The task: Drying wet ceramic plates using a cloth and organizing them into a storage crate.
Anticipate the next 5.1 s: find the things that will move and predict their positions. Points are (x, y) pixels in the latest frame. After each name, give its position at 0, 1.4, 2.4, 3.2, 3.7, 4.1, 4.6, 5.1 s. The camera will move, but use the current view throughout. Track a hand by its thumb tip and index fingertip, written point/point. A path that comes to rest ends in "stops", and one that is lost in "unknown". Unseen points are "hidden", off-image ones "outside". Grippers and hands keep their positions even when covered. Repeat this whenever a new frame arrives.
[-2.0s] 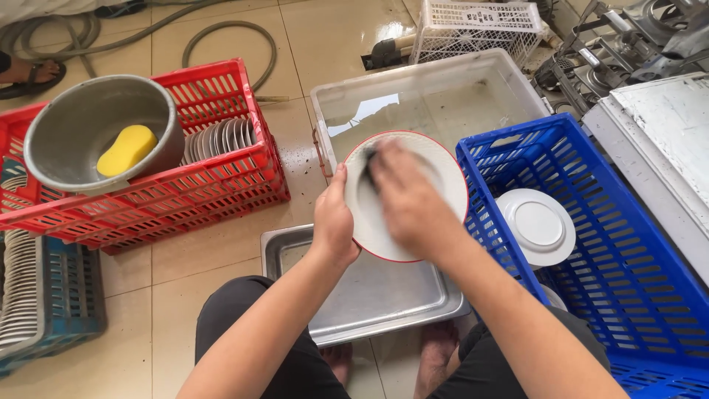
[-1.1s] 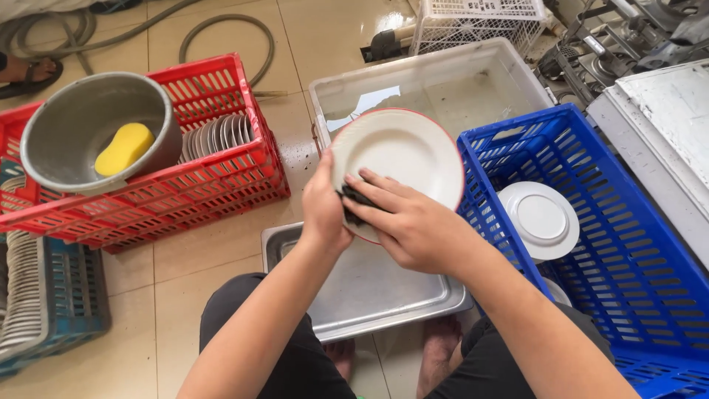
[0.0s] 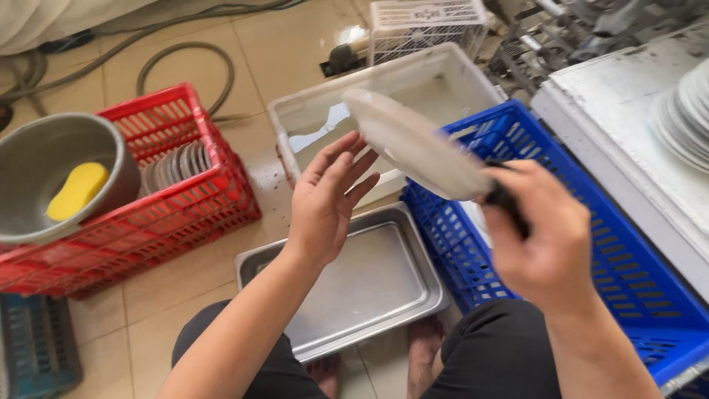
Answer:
white plate with red rim: (419, 146) (508, 211) stops
black cloth: (504, 202) (559, 220) (550, 223) (531, 160) (429, 120) (347, 127) (323, 135) (313, 132)
left hand: (345, 158)/(356, 138) (471, 199)/(467, 191) (466, 202)/(462, 195) (452, 186)/(446, 157) (330, 185)/(319, 153) (254, 212)/(245, 189) (248, 315)/(236, 306) (251, 305)/(246, 299)
right hand: (490, 198)/(484, 178) (548, 217)/(556, 216) (543, 221)/(552, 218) (528, 167)/(543, 144) (436, 136)/(423, 114) (352, 137)/(341, 118) (328, 146)/(319, 131) (317, 139)/(307, 128)

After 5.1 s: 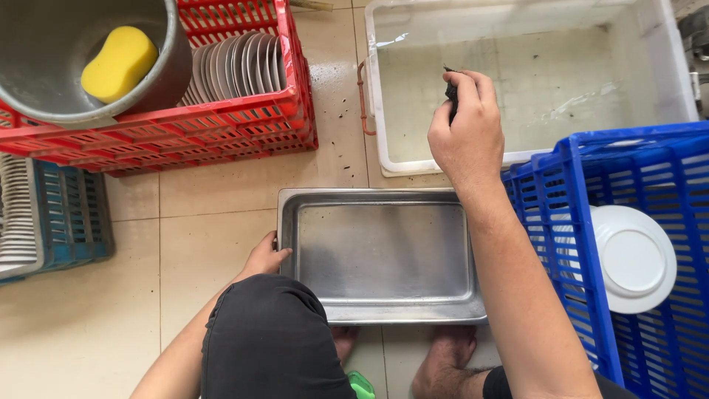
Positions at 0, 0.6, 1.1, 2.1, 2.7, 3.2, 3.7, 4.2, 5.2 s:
black cloth: (452, 92) (470, 161) (467, 229) (472, 236) (482, 226) (266, 183) (98, 234) (86, 270) (135, 262)
rectangular steel tray: (380, 255) (378, 248) (370, 247) (370, 250) (333, 283) (111, 357) (15, 396) (58, 388) (110, 371)
left hand: (289, 249)/(284, 238) (279, 245)/(276, 234) (268, 244)/(257, 237) (256, 251)/(248, 242) (139, 338)/(132, 321) outside outside outside outside
right hand: (453, 105)/(444, 82) (462, 167)/(469, 171) (465, 219)/(471, 229) (469, 223)/(484, 227) (479, 210)/(504, 212) (260, 173)/(289, 174) (94, 236)/(105, 219) (68, 267)/(87, 250) (125, 259)/(139, 249)

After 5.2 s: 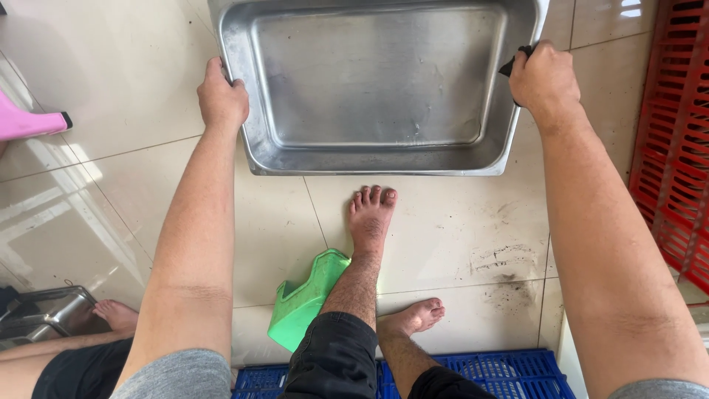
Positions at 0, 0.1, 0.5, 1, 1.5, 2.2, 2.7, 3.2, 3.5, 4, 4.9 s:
black cloth: (515, 64) (516, 64) (557, 42) outside hidden outside outside outside outside outside outside
left hand: (231, 83)/(230, 69) (234, 83)/(231, 67) (274, 44)/(230, 7) unknown
right hand: (525, 54)/(535, 68) (530, 56)/(535, 73) (567, 41)/(570, 57) outside unknown

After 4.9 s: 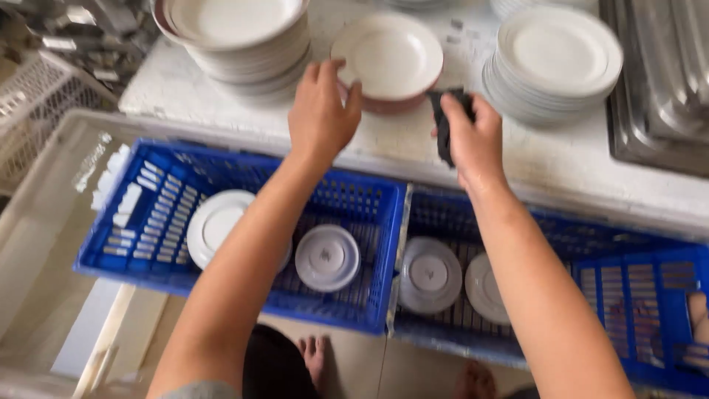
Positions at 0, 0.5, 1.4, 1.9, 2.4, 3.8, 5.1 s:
black cloth: (449, 117) (504, 110) outside outside outside outside (584, 163)
stack of white bowls: (537, 6) (537, 6) (537, 6) outside outside outside (523, 90)
white shallow bowl: hidden hidden hidden hidden hidden outside (552, 67)
left hand: (357, 82)/(344, 61) (437, 77)/(425, 55) outside outside unknown
right hand: (446, 95)/(443, 107) (512, 84)/(505, 96) outside unknown

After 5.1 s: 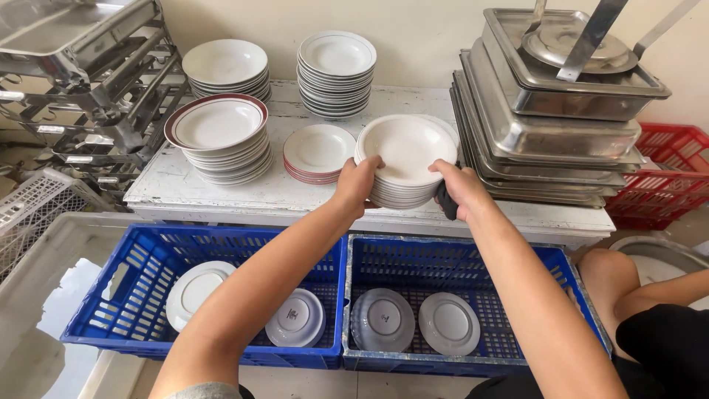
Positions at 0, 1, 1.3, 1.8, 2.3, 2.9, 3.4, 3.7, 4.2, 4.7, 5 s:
black cloth: (445, 199) (430, 222) (430, 222) (439, 213) (440, 185) (434, 177) (432, 169) (421, 152) (416, 145) (445, 192) (438, 209)
stack of white bowls: (405, 164) (391, 193) stops
stack of white plates with thin gray rings: (445, 129) (445, 129) (445, 129) (445, 129) (423, 139) (423, 138) (422, 135) (415, 125) (409, 118) stops
white shallow bowl: (407, 149) (392, 181) stops
left hand: (385, 161)/(363, 161) (374, 188)/(351, 188) (370, 173)/(343, 196) (362, 181)/(349, 210) (361, 178)/(350, 208) (363, 176)/(351, 206) (364, 176)/(351, 204) (363, 175)/(350, 205) (361, 176)/(349, 204) (362, 173)/(352, 200) (365, 177)/(356, 205)
right hand: (430, 169)/(438, 180) (414, 196)/(424, 207) (410, 189)/(420, 205) (446, 169)/(426, 201) (430, 146)/(438, 170) (428, 147)/(442, 171) (429, 144)/(439, 167) (423, 137)/(431, 160) (419, 127)/(417, 143) (421, 146)/(432, 172) (413, 172)/(417, 189)

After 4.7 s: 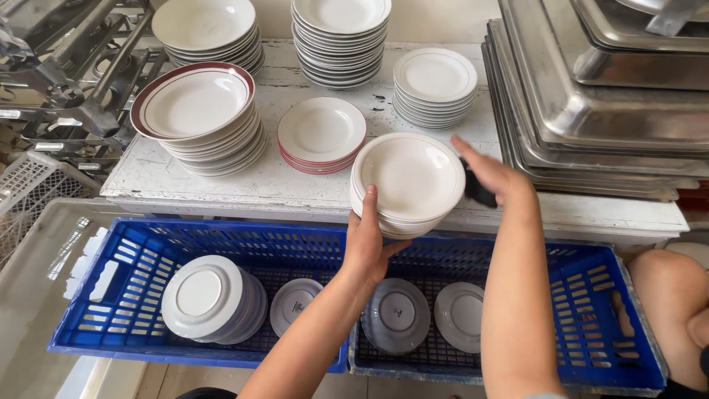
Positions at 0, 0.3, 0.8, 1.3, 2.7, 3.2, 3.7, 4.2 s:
black cloth: (477, 186) (468, 209) (480, 197) (492, 182) (484, 206) (436, 295) (305, 312) (299, 310)
stack of white bowls: (407, 186) (406, 185) (425, 168) (437, 155) (450, 146) stops
white shallow bowl: (409, 176) (408, 176) (427, 156) (441, 142) (411, 180) (340, 299) (345, 322) (346, 320)
left hand: (373, 177)/(361, 200) (377, 182)/(365, 206) (399, 160)/(384, 193) (415, 142)/(398, 175) (373, 211)/(337, 168) (290, 302)/(291, 275) (284, 321)/(301, 298) (278, 303)/(308, 294)
right hand: (450, 130)/(461, 158) (438, 165)/(441, 180) (448, 149)/(463, 166) (469, 138)/(482, 154) (469, 181)/(478, 170) (413, 270)/(422, 254) (327, 359)/(303, 326) (340, 349)/(312, 330)

